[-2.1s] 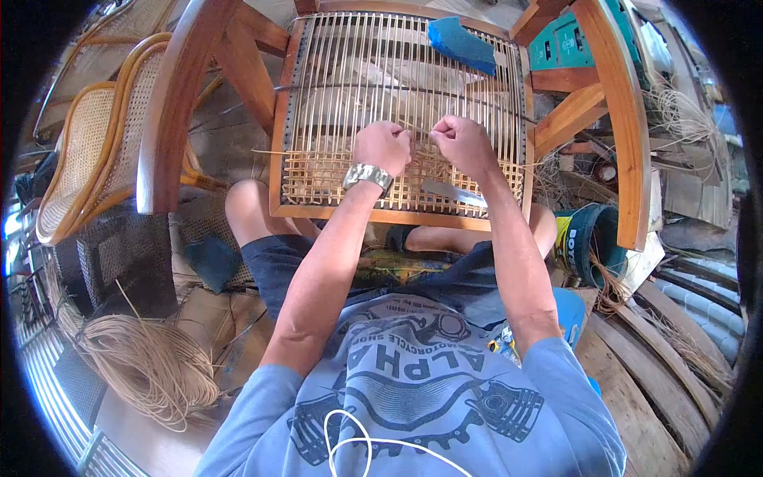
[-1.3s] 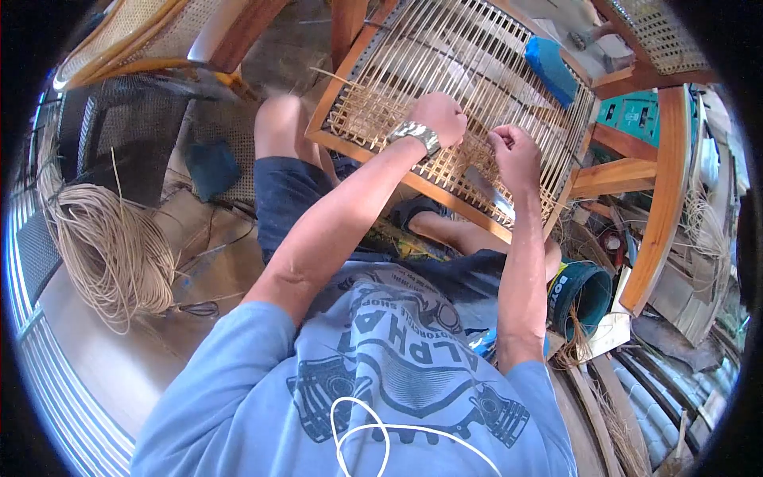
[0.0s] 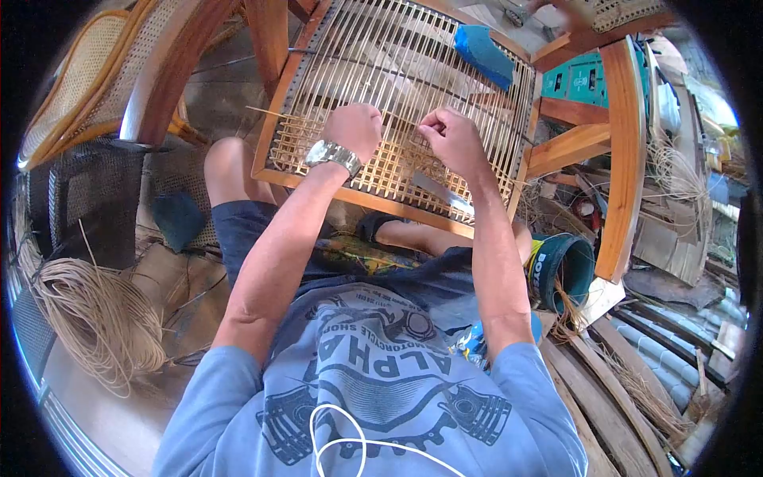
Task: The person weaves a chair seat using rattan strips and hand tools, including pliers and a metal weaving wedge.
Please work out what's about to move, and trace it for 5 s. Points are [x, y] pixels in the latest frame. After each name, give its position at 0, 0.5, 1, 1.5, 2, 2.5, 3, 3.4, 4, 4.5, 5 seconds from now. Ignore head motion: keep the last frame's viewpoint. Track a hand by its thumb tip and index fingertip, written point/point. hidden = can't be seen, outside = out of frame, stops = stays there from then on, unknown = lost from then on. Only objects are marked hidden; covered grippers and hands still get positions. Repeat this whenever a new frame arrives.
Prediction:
thin rattan strip: [401, 122] [396, 120] [393, 118] [387, 120] [383, 116] [391, 111] [391, 128] [335, 120] [366, 99] [360, 115] [352, 113]
left hand: [377, 117]/[377, 126] [373, 114]/[374, 131] [366, 111]/[367, 119] [359, 114]/[360, 129] [353, 106]/[353, 107] [369, 103]/[361, 102] [322, 109]/[322, 113] [210, 133]/[208, 126] [340, 110]/[336, 113] [343, 111]/[342, 124] [335, 108]/[333, 111]
right hand: [423, 129]/[426, 126] [418, 125]/[421, 124] [415, 122]/[418, 122] [414, 126]/[416, 126] [408, 123]/[410, 120] [409, 125]/[411, 121] [460, 146]/[465, 143] [447, 132]/[455, 108] [388, 109]/[389, 111] [382, 117]/[383, 122] [373, 121]/[377, 125]

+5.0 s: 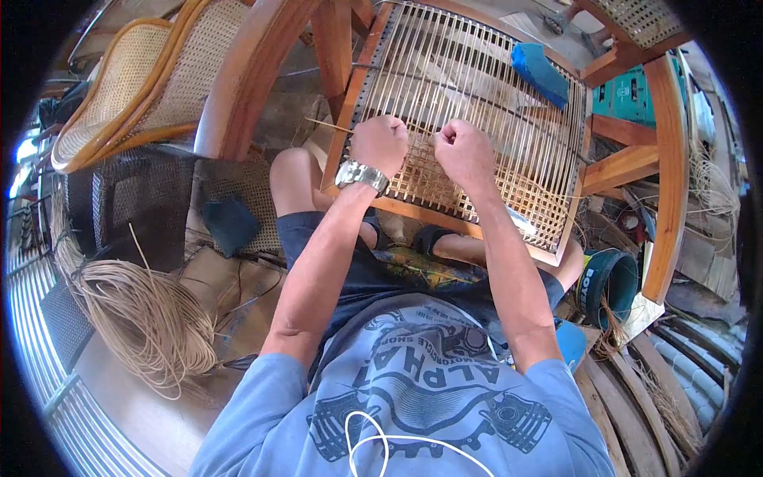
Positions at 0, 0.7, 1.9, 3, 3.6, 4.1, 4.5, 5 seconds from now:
thin rattan strip: [421, 131] [416, 133] [408, 129] [395, 126] [381, 119] [396, 124] [376, 126] [356, 126]
left hand: [405, 125]/[401, 128] [394, 121]/[392, 126] [377, 119]/[374, 124] [370, 104]/[374, 113] [347, 104]/[350, 98] [367, 113]/[372, 106] [263, 108]/[258, 108] [312, 109]/[307, 104]
right hand: [443, 140]/[446, 144] [432, 137]/[438, 141] [427, 135]/[432, 136] [399, 130]/[423, 131] [420, 134]/[417, 126] [419, 137]/[416, 122] [418, 135]/[423, 101] [377, 97]/[372, 93]

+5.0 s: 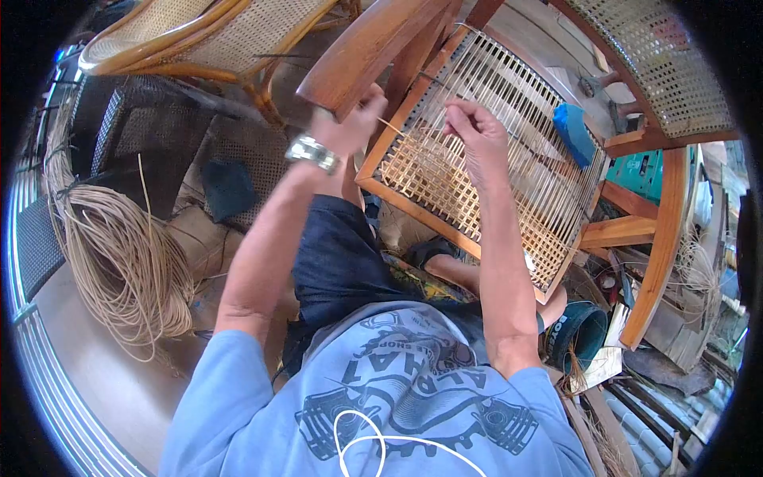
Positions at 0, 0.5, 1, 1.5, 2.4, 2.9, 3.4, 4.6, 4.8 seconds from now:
thin rattan strip: [417, 131] [434, 131] [433, 137] [418, 128] [496, 181] [492, 181] [453, 154] [461, 165] [475, 167]
thin rattan strip: hidden hidden hidden hidden [386, 124] [398, 132] [363, 122] [377, 122] [381, 125]
left hand: [382, 100]/[376, 94] [414, 129]/[404, 125] [416, 123]/[409, 121] [411, 121]/[398, 103] [366, 95]/[360, 87] [397, 118]/[382, 111] [194, 128]/[179, 136] [354, 110]/[343, 111] [357, 118]/[342, 123]
right hand: [447, 112]/[442, 107] [454, 126]/[452, 131] [455, 139]/[455, 144] [430, 128]/[434, 133] [567, 256]/[571, 251] [552, 227]/[557, 223] [564, 231]/[567, 235] [616, 298]/[609, 309] [607, 302]/[604, 307]

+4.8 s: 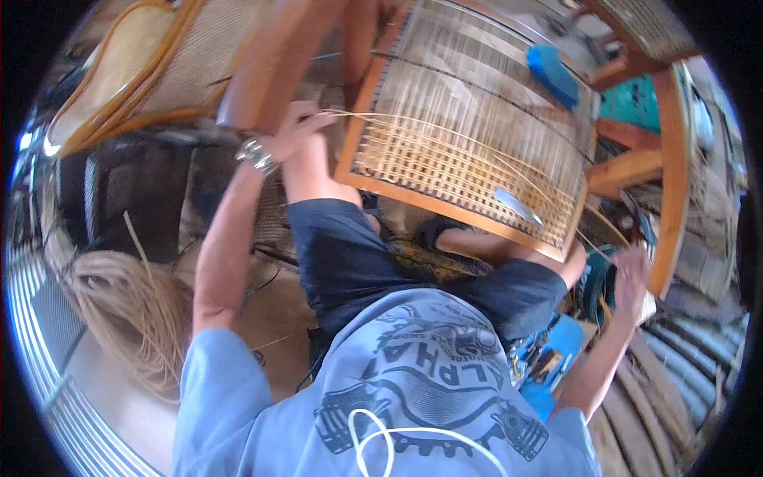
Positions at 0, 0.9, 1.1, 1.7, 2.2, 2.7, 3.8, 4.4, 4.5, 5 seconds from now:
flat metal weaving blade: [517, 206] [517, 206] [517, 206] [517, 206] [517, 206] [517, 206] [558, 131] [521, 92] [470, 118] [465, 90]
thin rattan strip: [459, 136] [456, 135] [446, 132] [433, 131] [433, 125] [433, 126] [447, 131] [433, 128] [421, 123] [415, 127]
thin rattan strip: [352, 116] [363, 117] [359, 117] [346, 120] [368, 120] [356, 118] stops
left hand: [324, 115]/[312, 124] [348, 114]/[340, 113] [351, 118]/[345, 112] [207, 111]/[198, 118] [358, 112]/[346, 109] [296, 117]/[279, 124] [348, 105]/[344, 113] [348, 108]/[345, 113] [348, 103]/[346, 110] [348, 101]/[342, 111]
right hand: [629, 252]/[627, 258] [569, 185]/[569, 190] [579, 165]/[569, 169] [479, 154]/[504, 161] [493, 153]/[495, 151] [495, 157]/[495, 153] [573, 157]/[565, 152] [549, 119]/[539, 112] [503, 130]/[492, 125] [497, 109]/[487, 99]

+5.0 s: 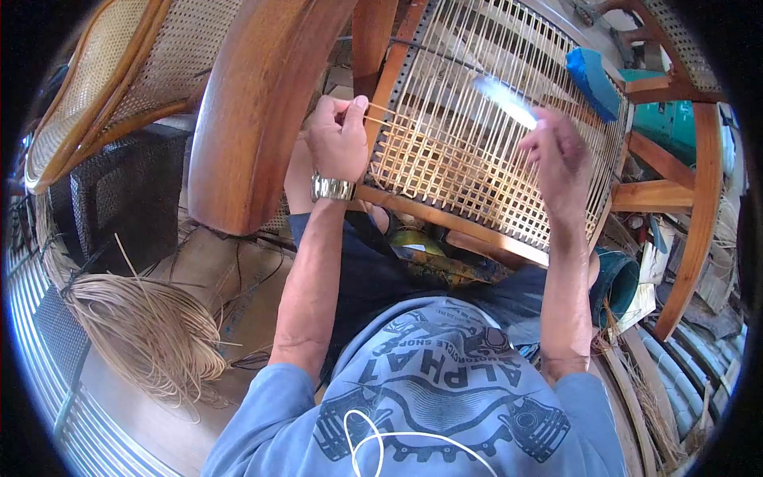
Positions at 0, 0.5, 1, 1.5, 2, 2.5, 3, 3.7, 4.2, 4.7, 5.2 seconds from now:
flat metal weaving blade: [508, 103] [484, 111] [555, 222] [647, 228] [566, 256] [609, 222] [633, 239] [589, 204] [574, 188] [558, 176] [591, 168]
thin rattan strip: [441, 135] [447, 139] [468, 152] [508, 169] [540, 182] [519, 170] [524, 174] [522, 162] [509, 153] [492, 144] [478, 141]
thin rattan strip: [377, 120] [376, 120] [358, 110] [378, 118] [380, 121] [366, 119] [361, 118] [373, 120] stops
left hand: [361, 99]/[353, 111] [359, 106]/[350, 118] [240, 98]/[227, 82] [360, 103]/[362, 103] [367, 103]/[361, 98] [351, 98]/[350, 103] [343, 100]/[344, 101] [359, 102]/[357, 109] [355, 102]/[354, 104] [348, 101]/[351, 104] [356, 99]/[357, 102]
right hand: [542, 131]/[530, 115] [508, 125]/[495, 111] [571, 237]/[564, 229] [630, 224]/[621, 216] [566, 279]/[563, 273] [603, 231]/[601, 224] [629, 255]/[629, 246] [596, 228]/[594, 221] [589, 208]/[585, 202] [579, 201]/[575, 193] [611, 203]/[607, 192]

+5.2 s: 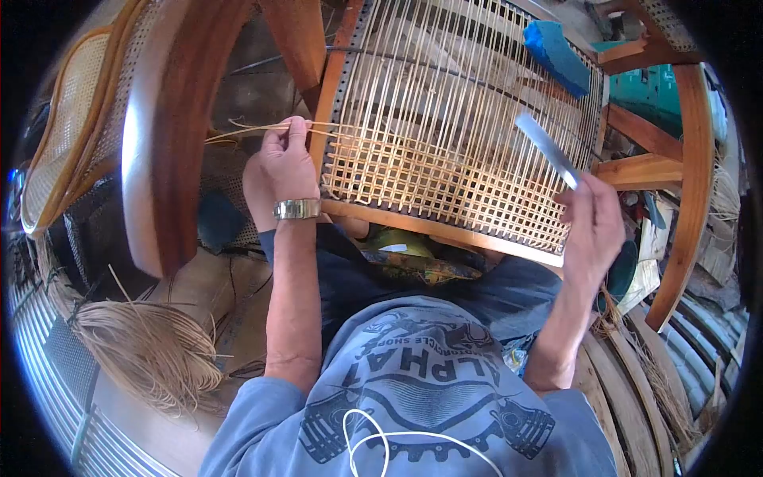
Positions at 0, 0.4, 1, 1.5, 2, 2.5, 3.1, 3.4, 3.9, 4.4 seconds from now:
flat metal weaving blade: [548, 151] [448, 118] [473, 198] [485, 244] stops
thin rattan strip: [411, 141] [399, 147] [379, 158] [424, 188] [333, 259] stops
thin rattan strip: [322, 132] [323, 133] [318, 133] [331, 131] [173, 233] [276, 344] [244, 245] [285, 199] [338, 307] [329, 107]
left hand: [297, 116]/[302, 118] [295, 118]/[301, 120] [291, 119]/[293, 124] [308, 123]/[305, 129] [61, 352]/[55, 322] [221, 359]/[203, 348] [163, 219]/[162, 208] [209, 205]/[190, 193] [257, 283]/[260, 278] [246, 158]/[248, 148]
right hand: [580, 187]/[575, 175] [495, 148]/[485, 136] [525, 207]/[518, 204] [534, 242]/[542, 225] [517, 251]/[516, 234] [295, 387]/[288, 374] [466, 388]/[458, 375] [518, 358]/[508, 338] [495, 352]/[499, 346] [497, 339]/[498, 309]

